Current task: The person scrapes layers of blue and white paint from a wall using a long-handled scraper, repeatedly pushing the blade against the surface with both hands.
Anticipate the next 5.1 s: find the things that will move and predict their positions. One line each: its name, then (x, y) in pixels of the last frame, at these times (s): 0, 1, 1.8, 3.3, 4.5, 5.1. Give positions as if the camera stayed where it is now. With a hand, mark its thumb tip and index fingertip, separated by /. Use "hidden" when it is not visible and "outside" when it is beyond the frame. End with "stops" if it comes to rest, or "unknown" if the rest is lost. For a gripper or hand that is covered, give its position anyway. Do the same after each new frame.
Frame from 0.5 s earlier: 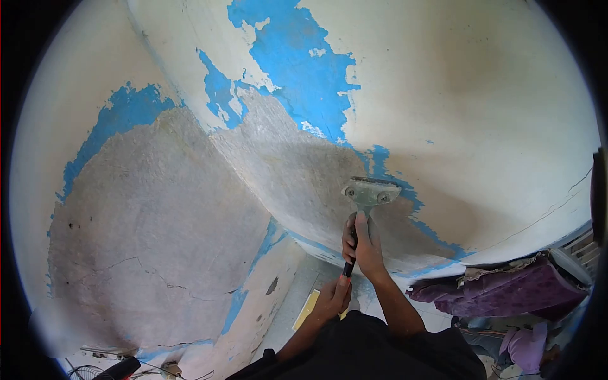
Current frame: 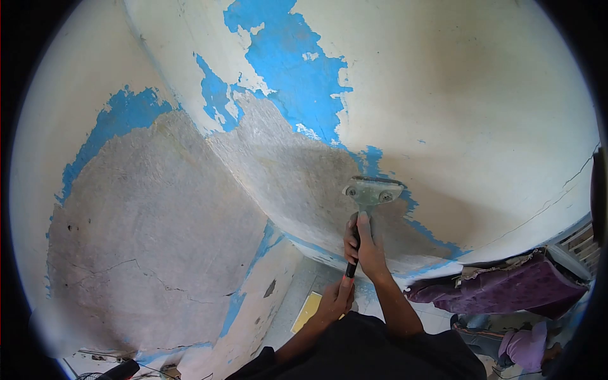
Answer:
long-handled metal scraper with red and black grip: (366, 208) (360, 164) (354, 187) (330, 174) (310, 163) (310, 167)
left hand: (347, 277)/(351, 294) (347, 258)/(353, 281) (337, 272)/(346, 296) (314, 259)/(322, 283) (301, 250)/(316, 278) (300, 253)/(316, 279)
right hand: (364, 214)/(350, 227) (357, 170)/(345, 193) (347, 194)/(340, 214) (321, 178)/(314, 200) (298, 170)/(299, 193) (297, 176)/(300, 201)

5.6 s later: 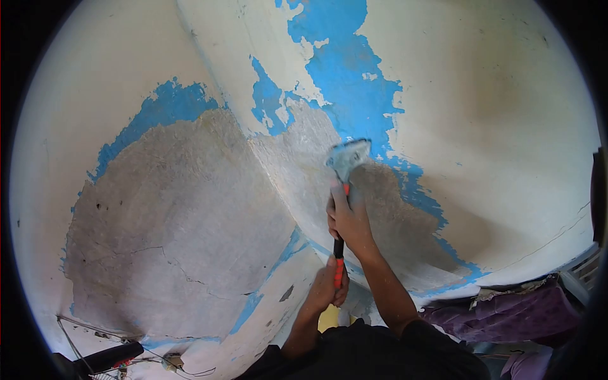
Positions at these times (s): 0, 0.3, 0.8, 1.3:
long-handled metal scraper with red and black grip: (344, 178) (390, 207) (383, 195) (394, 207)
left hand: (329, 255)/(343, 281) (356, 280)/(356, 305) (361, 270)/(365, 296) (369, 279)/(371, 301)
right hand: (335, 184)/(337, 207) (383, 211)/(374, 229) (377, 199)/(371, 218) (390, 211)/(382, 229)

